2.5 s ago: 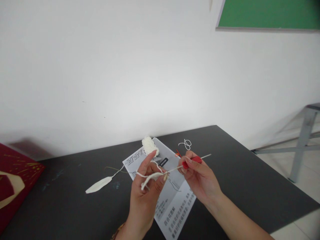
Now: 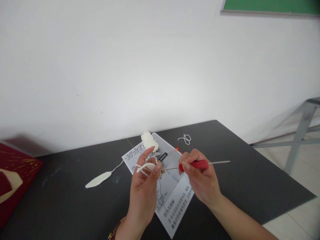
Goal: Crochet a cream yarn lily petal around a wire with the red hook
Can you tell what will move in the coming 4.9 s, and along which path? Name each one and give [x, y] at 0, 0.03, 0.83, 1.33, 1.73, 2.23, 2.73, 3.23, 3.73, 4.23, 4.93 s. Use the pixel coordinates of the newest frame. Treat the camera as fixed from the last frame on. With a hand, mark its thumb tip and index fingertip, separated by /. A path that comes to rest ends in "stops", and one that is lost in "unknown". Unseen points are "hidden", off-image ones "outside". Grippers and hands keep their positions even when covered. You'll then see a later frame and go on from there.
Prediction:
red-handled crochet hook: [194, 166] [194, 166] [183, 166] [194, 160] [212, 167] [201, 186] [204, 195] [193, 196] [185, 174] [189, 159] [181, 159]
unfinished cream yarn petal on wire: [148, 167] [148, 167] [157, 167] [171, 168] [197, 187] outside outside outside [157, 177] [169, 160] [164, 166]
left hand: [158, 162]/[152, 148] [159, 162]/[152, 148] [164, 164]/[157, 149] [155, 164]/[147, 147] [112, 162]/[118, 167] [136, 154]/[157, 156] [102, 173]/[124, 168] [130, 198]/[141, 197] [167, 168]/[146, 146] [175, 152]/[155, 137] [165, 164]/[152, 136]
right hand: [185, 163]/[188, 166] [184, 163]/[188, 166] [173, 166]/[173, 161] [182, 166]/[182, 159] [202, 179]/[201, 169] [187, 219]/[182, 201] [196, 223]/[191, 206] [184, 227]/[180, 208] [171, 177]/[174, 170] [177, 161]/[179, 154] [167, 165]/[167, 159]

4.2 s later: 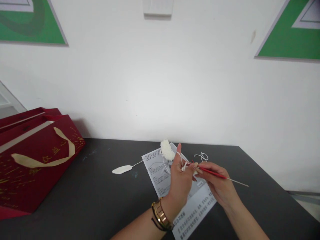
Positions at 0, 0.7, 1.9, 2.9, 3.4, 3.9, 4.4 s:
red-handled crochet hook: [211, 173] [203, 170] [213, 172] [224, 174] [221, 175] [222, 178] [216, 171]
unfinished cream yarn petal on wire: [190, 168] [187, 171] [187, 173] [204, 190] [200, 200] [200, 204] [192, 184]
left hand: [198, 162]/[179, 145] [189, 169]/[177, 144] [197, 190]/[183, 152] [156, 150]/[162, 147] [185, 151]/[203, 161] [183, 148]/[194, 147] [197, 170]/[198, 149]
right hand: [199, 171]/[201, 166] [190, 172]/[190, 167] [198, 171]/[200, 168] [212, 181]/[212, 175] [208, 187]/[206, 180] [209, 193]/[208, 183] [201, 179]/[202, 173]

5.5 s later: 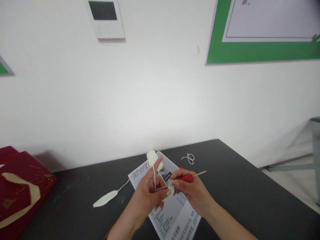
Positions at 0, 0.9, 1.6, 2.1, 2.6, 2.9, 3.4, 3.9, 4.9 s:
red-handled crochet hook: [184, 179] [181, 174] [179, 181] [181, 178] [190, 181] [192, 189] [186, 189] [182, 197] [196, 187]
unfinished cream yarn petal on wire: [169, 191] [165, 188] [160, 191] [164, 205] [165, 210] [163, 206] [160, 187] [160, 191] [164, 194]
left hand: [173, 188]/[160, 158] [168, 184]/[152, 157] [164, 187]/[155, 159] [166, 201]/[162, 165] [167, 206]/[164, 169] [167, 203]/[163, 169] [163, 183]/[155, 163] [164, 185]/[157, 165] [166, 189]/[154, 161]
right hand: [173, 183]/[173, 180] [177, 172]/[175, 171] [176, 182]/[175, 179] [181, 170]/[179, 179] [189, 179]/[185, 185] [187, 193]/[182, 195] [179, 191]/[175, 189] [175, 199]/[168, 191] [188, 187]/[184, 188]

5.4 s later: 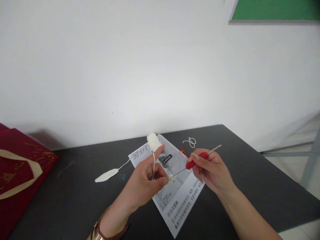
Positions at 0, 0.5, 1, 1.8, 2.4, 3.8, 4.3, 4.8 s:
red-handled crochet hook: [197, 160] [186, 158] [183, 159] [181, 184] [192, 164] [189, 163] [184, 161] [183, 180]
unfinished cream yarn petal on wire: [169, 180] [166, 168] [163, 169] [157, 178] [158, 177] [162, 188] [166, 170] [158, 180]
left hand: [172, 178]/[162, 146] [168, 166]/[157, 141] [168, 166]/[155, 140] [168, 169]/[163, 147] [164, 176]/[159, 146] [167, 188]/[170, 161] [171, 168]/[164, 147] [169, 173]/[168, 153]
right hand: [193, 154]/[191, 162] [185, 152]/[179, 158] [182, 154]/[175, 159] [177, 189]/[169, 181] [190, 166]/[184, 166] [187, 157]/[183, 164] [182, 157]/[177, 160] [177, 182]/[171, 175]

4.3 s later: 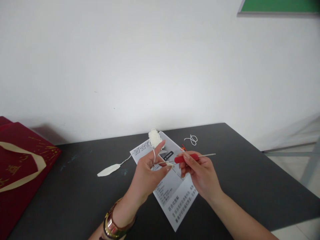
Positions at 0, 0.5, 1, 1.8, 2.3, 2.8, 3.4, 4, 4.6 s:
red-handled crochet hook: [186, 158] [186, 177] [195, 163] [194, 162] [182, 158] stops
unfinished cream yarn petal on wire: [169, 167] [160, 176] [160, 178] [165, 190] [170, 173] [170, 171] [170, 169] [174, 170] [175, 170]
left hand: [173, 165]/[166, 143] [172, 169]/[170, 150] [167, 177]/[166, 146] [166, 195]/[174, 161] [175, 172]/[169, 147] [175, 173]/[169, 147] [177, 171]/[167, 147] [179, 169]/[172, 150] [178, 168]/[170, 151]
right hand: [185, 154]/[179, 157] [180, 179]/[174, 172] [195, 163]/[190, 163] [194, 157]/[190, 162] [182, 154]/[176, 158] [182, 152]/[178, 158] [182, 152]/[178, 157] [179, 156]/[177, 161] [174, 166]/[178, 162]

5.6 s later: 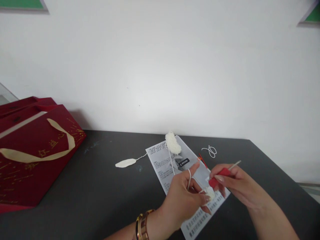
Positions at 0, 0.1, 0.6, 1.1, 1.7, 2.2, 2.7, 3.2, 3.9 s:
red-handled crochet hook: [220, 176] [224, 181] [222, 180] [220, 174] [218, 172] [217, 171] [213, 169] [214, 169] [219, 182]
unfinished cream yarn petal on wire: [209, 195] [214, 199] [209, 197] [204, 189] [206, 192] [203, 187] [197, 180] [197, 179] [192, 175]
left hand: [223, 200]/[199, 165] [226, 207]/[202, 169] [219, 201]/[197, 166] [212, 194]/[197, 162] [211, 195]/[198, 163] [209, 191]/[196, 160] [205, 183]/[190, 153] [204, 181]/[190, 151] [200, 176]/[184, 149]
right hand: [215, 177]/[211, 178] [218, 181]/[213, 183] [219, 182]/[213, 184] [217, 172]/[215, 173] [215, 170]/[214, 172] [215, 170]/[213, 170] [213, 166]/[207, 165] [215, 166]/[208, 165] [211, 182]/[207, 174]

